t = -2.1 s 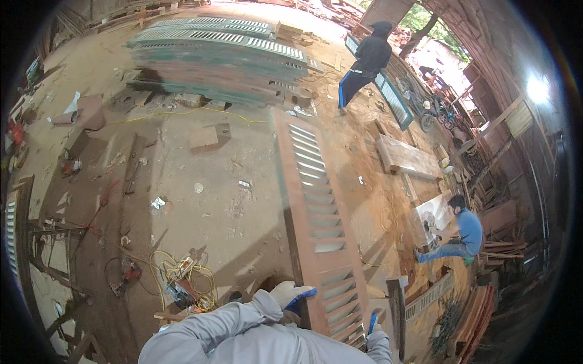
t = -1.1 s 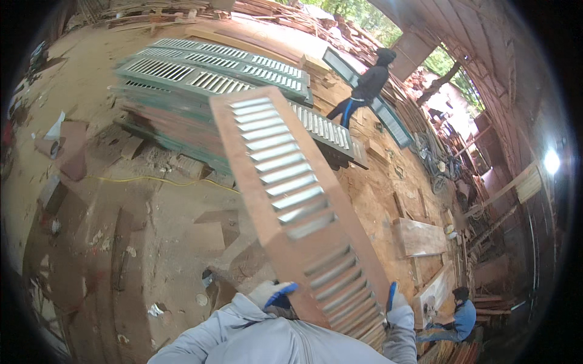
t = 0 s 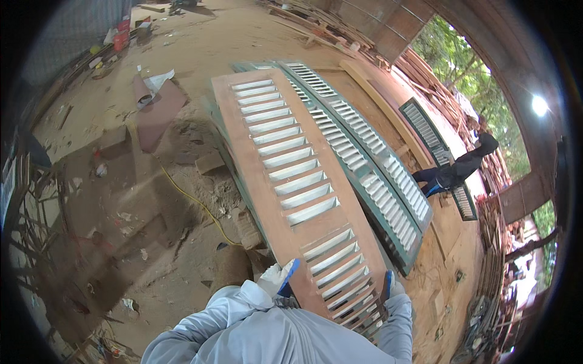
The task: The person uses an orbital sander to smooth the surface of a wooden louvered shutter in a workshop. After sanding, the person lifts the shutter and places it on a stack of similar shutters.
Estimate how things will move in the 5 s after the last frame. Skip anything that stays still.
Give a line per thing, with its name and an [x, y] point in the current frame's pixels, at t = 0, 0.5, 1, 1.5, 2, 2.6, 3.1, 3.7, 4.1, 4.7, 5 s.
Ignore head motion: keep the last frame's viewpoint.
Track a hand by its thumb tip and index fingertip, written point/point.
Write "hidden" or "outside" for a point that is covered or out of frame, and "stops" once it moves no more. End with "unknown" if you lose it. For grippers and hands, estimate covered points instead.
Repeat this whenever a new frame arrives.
sanded light brown louvered shutter: [343, 282] [339, 257] [339, 247] [330, 245] [331, 244] [334, 237] [332, 253] [328, 254] [329, 259] [337, 240] [337, 240]
left hand: [293, 264]/[288, 263] [295, 241]/[288, 245] [299, 227]/[295, 237] [301, 224]/[289, 215] [299, 229]/[281, 211] [296, 220]/[287, 199] [336, 230]/[346, 215] [353, 237]/[356, 222] [360, 236]/[357, 225] [313, 218]/[309, 213] [230, 278]/[223, 278]
right hand: [389, 272]/[386, 282] [377, 249]/[373, 257] [370, 238]/[368, 242] [368, 236]/[367, 240] [369, 236]/[369, 240] [374, 252]/[375, 250] [341, 346]/[336, 346] [348, 325]/[345, 321] [348, 330]/[344, 327] [408, 279]/[405, 280] [342, 259]/[342, 254]

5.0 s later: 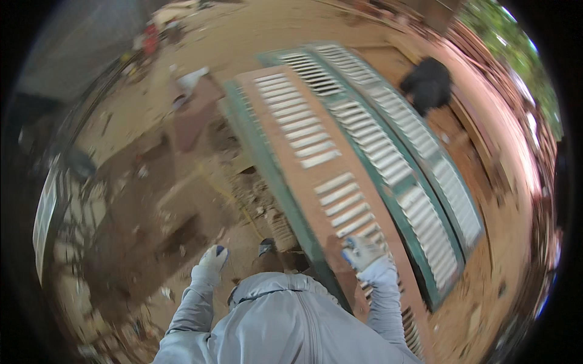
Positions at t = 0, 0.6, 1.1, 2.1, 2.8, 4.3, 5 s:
dark brown louvered shutter with orange filler: hidden [49, 217] [49, 217] [49, 217] [49, 217] [49, 217] [64, 236]
left hand: [227, 250]/[223, 249] [218, 307]/[217, 306] [169, 279]/[173, 281] [141, 306]/[147, 307] [96, 298]/[100, 297] [43, 254]/[47, 254] [46, 252]/[46, 251]
right hand: [353, 250]/[356, 243] [272, 252]/[276, 242] [166, 200]/[172, 195] [82, 246]/[85, 245] [57, 230]/[59, 227] [44, 221]/[43, 213] [43, 214]/[47, 211]

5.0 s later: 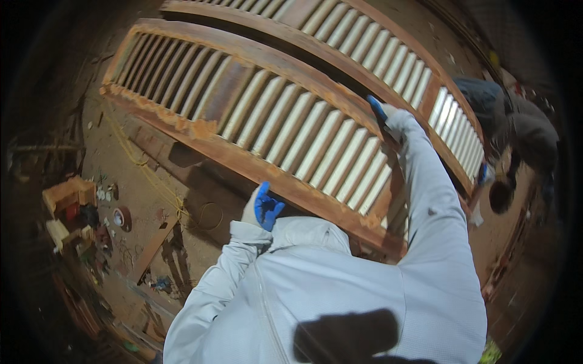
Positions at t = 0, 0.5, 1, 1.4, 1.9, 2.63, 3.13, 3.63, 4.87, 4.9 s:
dark brown louvered shutter with orange filler: [305, 136] [313, 148] [320, 133] [332, 127] [335, 115] [205, 106] [91, 126] [61, 191] [123, 334] [126, 339]
left hand: [275, 205]/[266, 184] [273, 178]/[275, 176] [283, 170]/[272, 184] [276, 172]/[271, 186] [267, 170]/[274, 163] [168, 191]/[174, 177] [103, 193]/[106, 182] [85, 222]/[84, 211] [138, 298]/[145, 302] [140, 301]/[147, 305]
right hand: [370, 100]/[375, 106] [364, 99]/[369, 110] [363, 98]/[370, 111] [382, 95]/[390, 110] [395, 87]/[405, 93] [88, 113]/[119, 70] [18, 153]/[19, 132] [21, 216]/[18, 205] [103, 354]/[102, 354] [106, 358]/[105, 358]

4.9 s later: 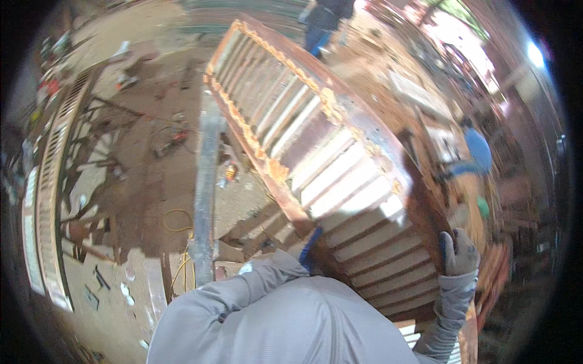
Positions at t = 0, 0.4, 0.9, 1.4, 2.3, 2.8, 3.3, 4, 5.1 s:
dark brown louvered shutter with orange filler: [372, 232] [367, 189] [341, 180] [324, 197] [326, 182] [322, 141] stops
left hand: [315, 249]/[319, 238] [331, 222]/[329, 212] [318, 215]/[322, 210] [295, 225]/[293, 232] [308, 228]/[305, 232] outside outside/[316, 363] outside [44, 274]/[46, 269]
right hand: [447, 243]/[453, 243] [426, 165]/[432, 166] [372, 132]/[373, 131] [350, 139]/[352, 146] [335, 141]/[332, 131] [242, 258]/[221, 242] [201, 283]/[179, 269] [113, 278]/[115, 269] [34, 201]/[32, 192]

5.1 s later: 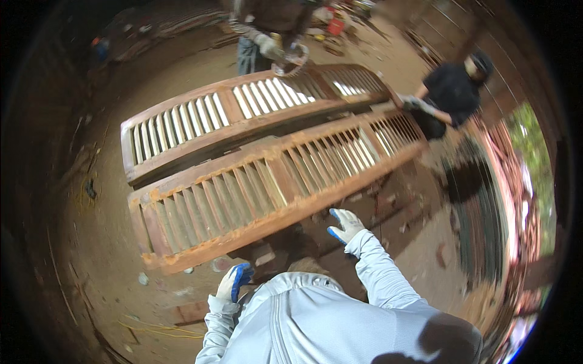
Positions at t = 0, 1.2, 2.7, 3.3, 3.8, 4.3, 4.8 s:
reddish louvered shutter with wide rails and filler: [323, 159] [328, 176] [339, 179] [314, 197] [267, 311] [205, 363] outside
left hand: [246, 276]/[250, 269] [321, 229]/[299, 228] [298, 229]/[304, 222] [287, 277]/[281, 266] outside/[258, 355] outside outside
right hand: [330, 228]/[334, 209] [337, 146]/[337, 136] [328, 140]/[328, 142] [303, 131]/[312, 133] [239, 255]/[254, 241] [170, 323]/[183, 306] outside/[155, 349]

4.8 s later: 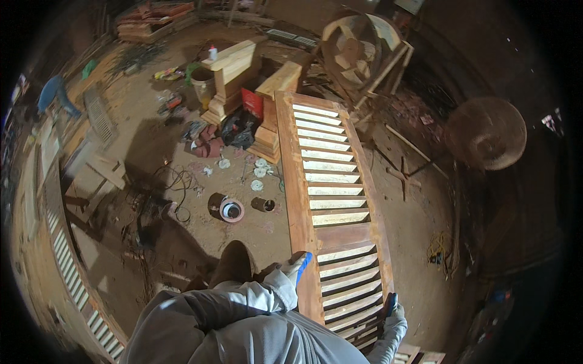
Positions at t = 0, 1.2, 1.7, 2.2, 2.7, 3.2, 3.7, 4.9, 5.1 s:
reddish louvered shutter with wide rails and filler: [352, 291] [200, 144] [148, 168] [117, 211] [128, 213] [97, 224] [95, 223] [105, 255] [104, 245]
left hand: [297, 265]/[300, 257] [147, 188]/[155, 183] [154, 227]/[141, 225] [160, 267]/[158, 255] [213, 276]/[208, 273] [148, 278]/[152, 269] [129, 264]/[137, 259] [175, 321]/[175, 312] [188, 317]/[185, 312]
right hand: [394, 293]/[387, 304] [237, 91]/[248, 96] [144, 101]/[152, 102] [79, 176]/[87, 171] [84, 235]/[87, 225] [80, 255]/[83, 245] [85, 256]/[90, 244] [103, 232]/[92, 240] [119, 207]/[108, 215]

